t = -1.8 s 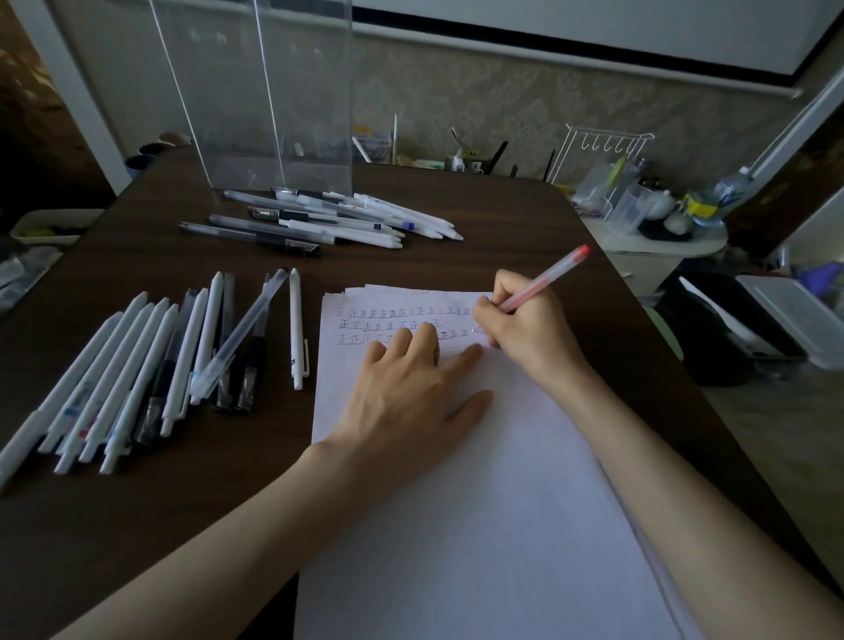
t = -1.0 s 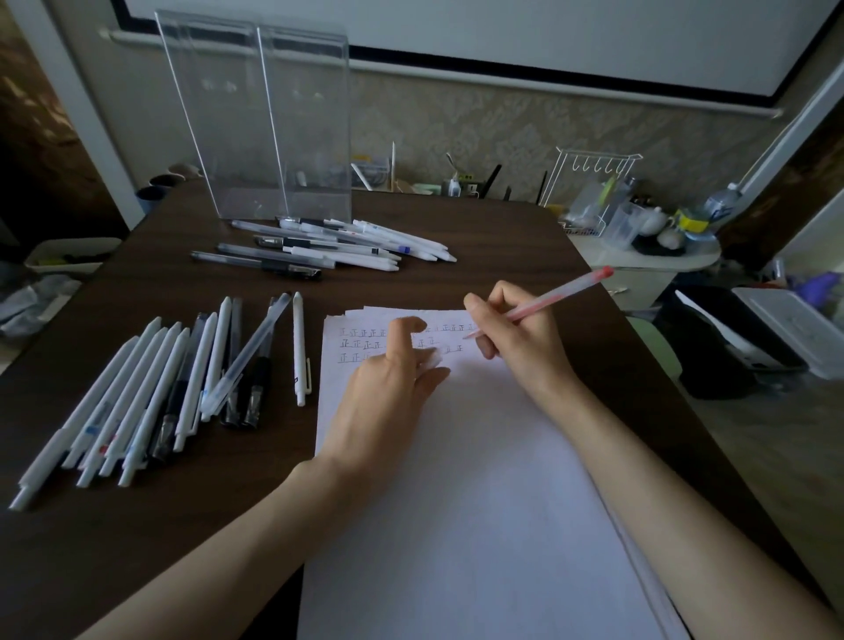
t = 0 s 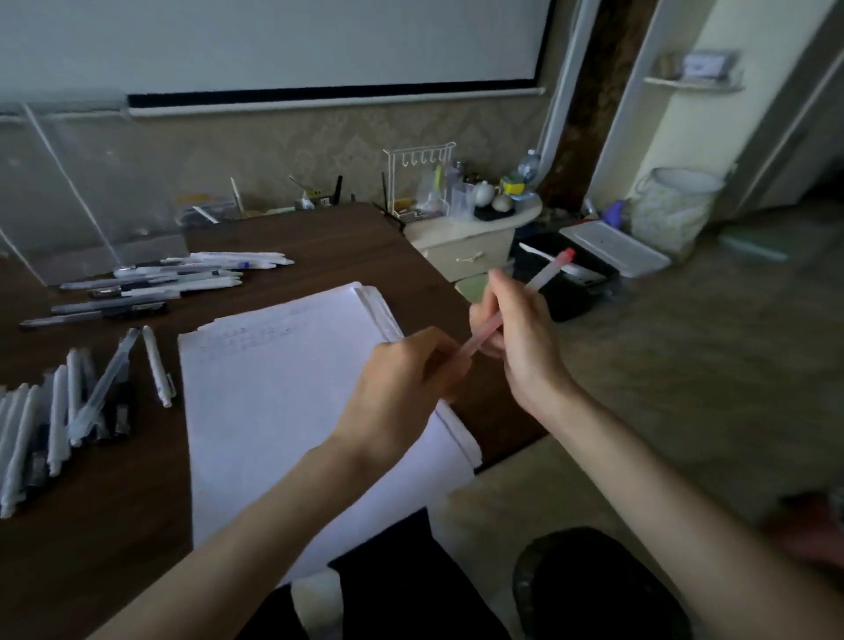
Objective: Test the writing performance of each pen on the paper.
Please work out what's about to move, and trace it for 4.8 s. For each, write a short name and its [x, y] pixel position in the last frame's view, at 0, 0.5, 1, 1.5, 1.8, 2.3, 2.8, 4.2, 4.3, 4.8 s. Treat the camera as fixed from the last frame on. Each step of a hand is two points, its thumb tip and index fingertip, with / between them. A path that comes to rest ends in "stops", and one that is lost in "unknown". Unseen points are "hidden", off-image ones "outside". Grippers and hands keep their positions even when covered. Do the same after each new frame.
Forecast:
red gel pen: [514, 303] [678, 489] hidden hidden hidden hidden hidden hidden hidden hidden
clear pen with black grip: [90, 314] [90, 314] [90, 314] [90, 314] [90, 314] [106, 298] [256, 317] [326, 269] stops
left hand: [466, 358]/[467, 361] [647, 462]/[628, 407] [501, 408]/[500, 360] [257, 395]/[256, 379] [247, 394]/[259, 376] [246, 393]/[262, 374] [247, 392]/[264, 369] [291, 360]/[288, 348] stops
right hand: [489, 268]/[496, 316] [638, 446]/[666, 503] [558, 337]/[552, 350] [268, 302]/[268, 311] [195, 279]/[186, 283] [157, 288]/[162, 284] [283, 327]/[298, 318] [282, 296]/[299, 303] [295, 294]/[313, 300] [299, 295]/[315, 302]

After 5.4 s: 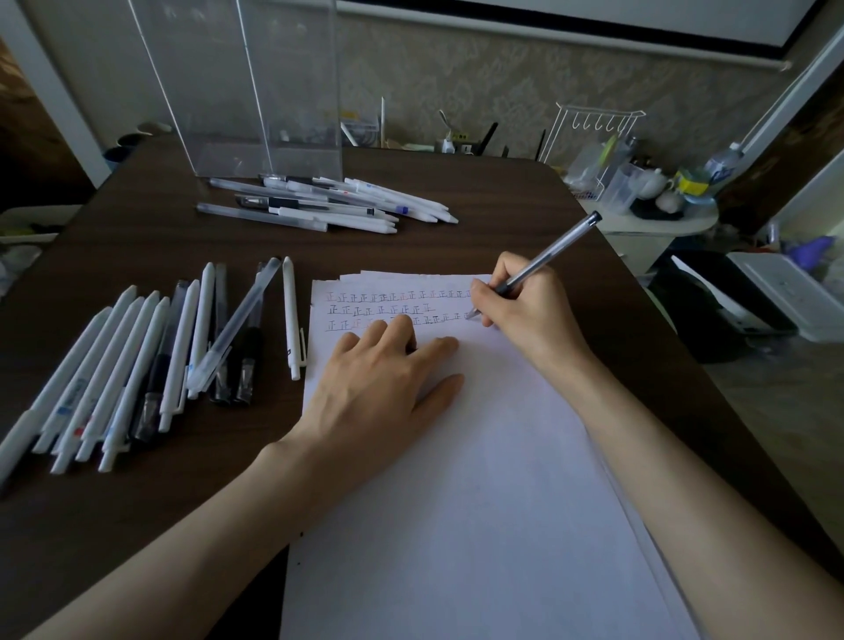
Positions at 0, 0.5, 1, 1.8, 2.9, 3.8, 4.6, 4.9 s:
clear pen with black grip: [535, 264] [549, 260] [515, 283] [414, 234] [258, 298] [237, 323] stops
white click pen with red label: hidden hidden hidden hidden [402, 221] [548, 258] [551, 275] [553, 274]
left hand: [461, 371]/[451, 340] [419, 333]/[413, 341] [451, 342]/[425, 350] [384, 296]/[384, 309] [304, 343]/[285, 292] [509, 417]/[530, 350] [505, 418]/[522, 351] [506, 416]/[521, 353]
right hand: [474, 280]/[497, 297] [464, 259]/[484, 282] [455, 257]/[464, 311] [418, 211]/[396, 278] [437, 244]/[408, 210] [519, 248]/[532, 260] [494, 282]/[519, 299] [499, 290]/[522, 300]

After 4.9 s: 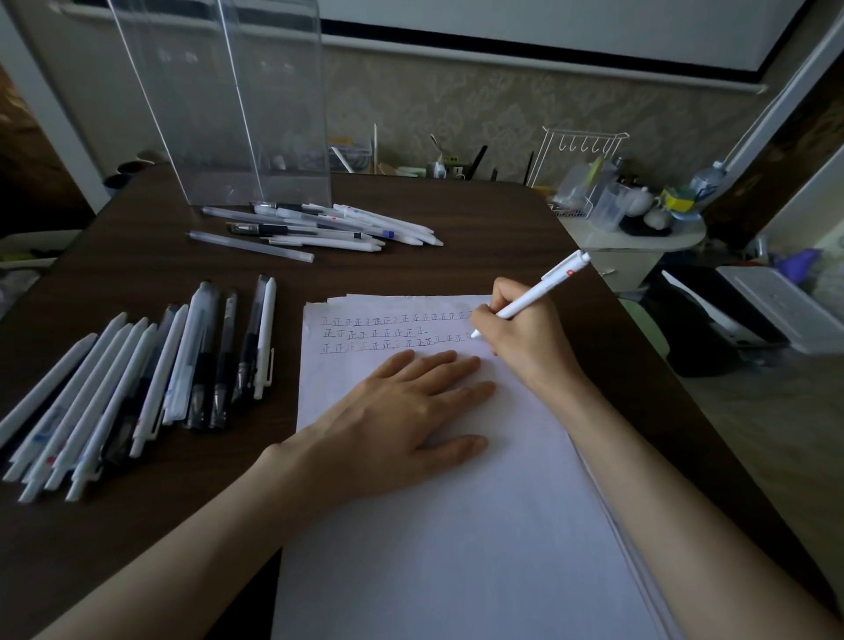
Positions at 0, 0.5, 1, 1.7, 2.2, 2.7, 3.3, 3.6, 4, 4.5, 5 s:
white click pen with red label: [531, 294] [531, 296] [536, 291] [452, 337] [292, 347] [273, 342] stops
frosted translucent pen: [251, 247] [251, 247] [251, 247] [251, 247] [251, 247] [246, 247] [313, 249] [445, 311] [461, 305] [511, 324] [492, 336]
left hand: [484, 436]/[501, 372] [484, 436]/[501, 371] [483, 434]/[500, 371] [460, 416]/[469, 354] [332, 401]/[311, 352] [351, 402]/[335, 376] [351, 402]/[337, 373] [354, 403]/[335, 369] [355, 396]/[337, 363] [449, 365]/[424, 380] [455, 374]/[432, 379]
right hand: [480, 311]/[502, 320] [478, 308]/[499, 322] [473, 295]/[497, 314] [474, 319]/[434, 275] [463, 328]/[425, 320] [326, 251]/[306, 243] [361, 257]/[361, 259] [501, 332]/[497, 335] [477, 323]/[481, 328] [467, 334]/[450, 345] [451, 353]/[457, 357]

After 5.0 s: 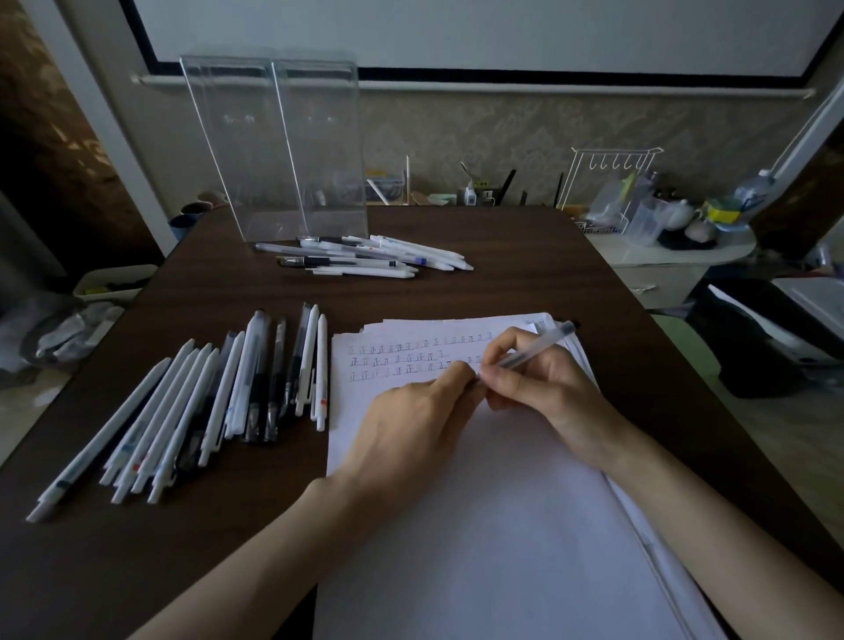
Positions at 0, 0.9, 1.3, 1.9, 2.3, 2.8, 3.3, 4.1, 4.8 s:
frosted translucent pen: [520, 356] [600, 328] [549, 313] [547, 314] [549, 316] [547, 310] [543, 327] [510, 313] [267, 339]
white paper sheet with writing: [475, 486] [466, 493] [456, 486] stops
left hand: [484, 392]/[463, 397] [508, 423]/[496, 381] [501, 421]/[484, 377] [501, 420]/[479, 378] [501, 420]/[481, 379] [466, 407]/[473, 363] [462, 375]/[436, 391] [454, 365]/[438, 380] [252, 369]/[244, 361]
right hand: [481, 372]/[486, 376] [525, 319]/[542, 336] [501, 325]/[519, 336] [505, 327]/[522, 339] [505, 327]/[519, 339] [507, 324]/[531, 337] [494, 295]/[494, 345] [448, 316]/[468, 344] [376, 260]/[373, 247]

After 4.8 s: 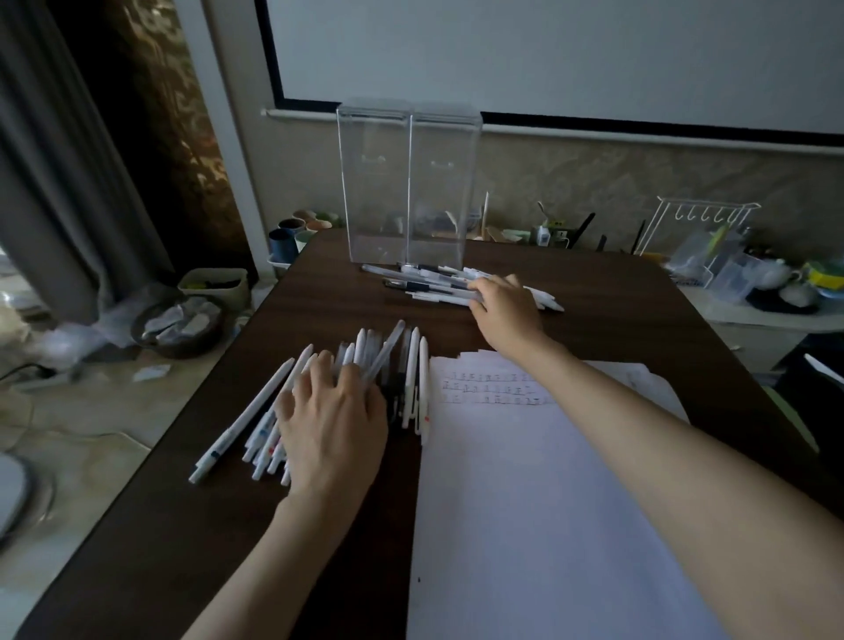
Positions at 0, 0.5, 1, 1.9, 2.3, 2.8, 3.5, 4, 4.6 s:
frosted translucent pen: [382, 355] [390, 359] [398, 363] stops
clear pen with black grip: [435, 290] [492, 335] [631, 405] [693, 373] [671, 369] [674, 368] [697, 371] [670, 398] [643, 402]
left hand: [366, 381]/[355, 372] [425, 392]/[421, 351] [585, 421]/[552, 423] [593, 448]/[577, 410] [589, 448]/[573, 412] [591, 448]/[573, 416] [538, 424]/[557, 398] [555, 408]/[547, 395] [573, 423]/[545, 421]
right hand: [473, 293]/[471, 280] [524, 333]/[520, 338] [601, 404]/[592, 403] [615, 369]/[632, 388] [606, 368]/[628, 390] [610, 371]/[626, 389] [615, 362]/[630, 376] [620, 374]/[617, 400] [594, 389]/[579, 410]

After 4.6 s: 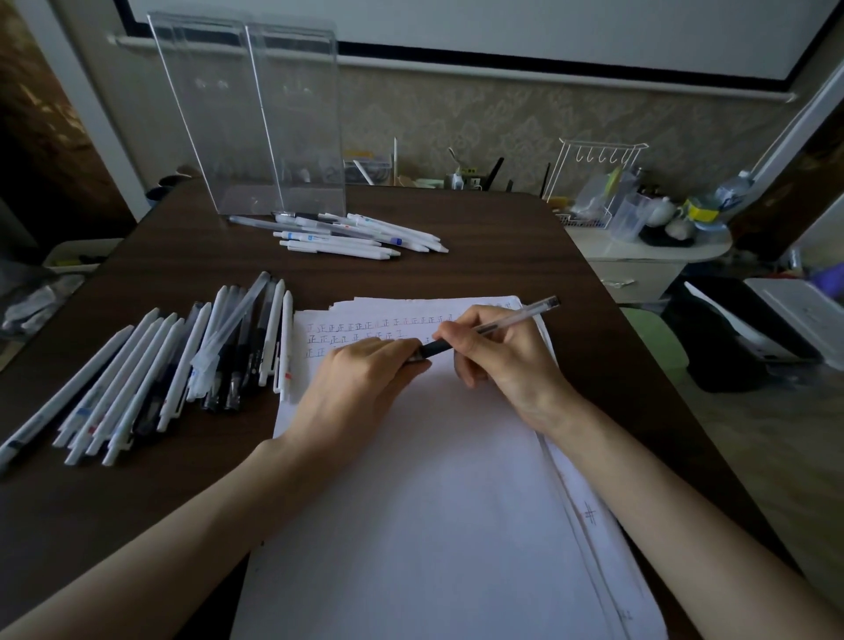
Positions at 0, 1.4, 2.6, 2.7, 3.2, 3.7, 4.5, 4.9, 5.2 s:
clear pen with black grip: [485, 329] [250, 310] [255, 320] stops
white click pen with blue label: [336, 249] [357, 255] [517, 326] [522, 323] [569, 306] [540, 303] [538, 302] [540, 297] [511, 335]
left hand: [428, 358]/[411, 361] [267, 345]/[240, 310] [475, 437]/[490, 397] [476, 436]/[490, 397] [475, 438]/[491, 395] [477, 440]/[497, 393] [476, 438]/[497, 389] [479, 439]/[498, 388] [483, 422]/[466, 337]
right hand: [443, 322]/[441, 345] [391, 261]/[384, 251] [465, 327]/[504, 339] [471, 320]/[507, 337] [529, 265]/[501, 290] [489, 307]/[510, 321] [490, 311]/[513, 321] [491, 310]/[516, 321] [474, 316]/[469, 294]

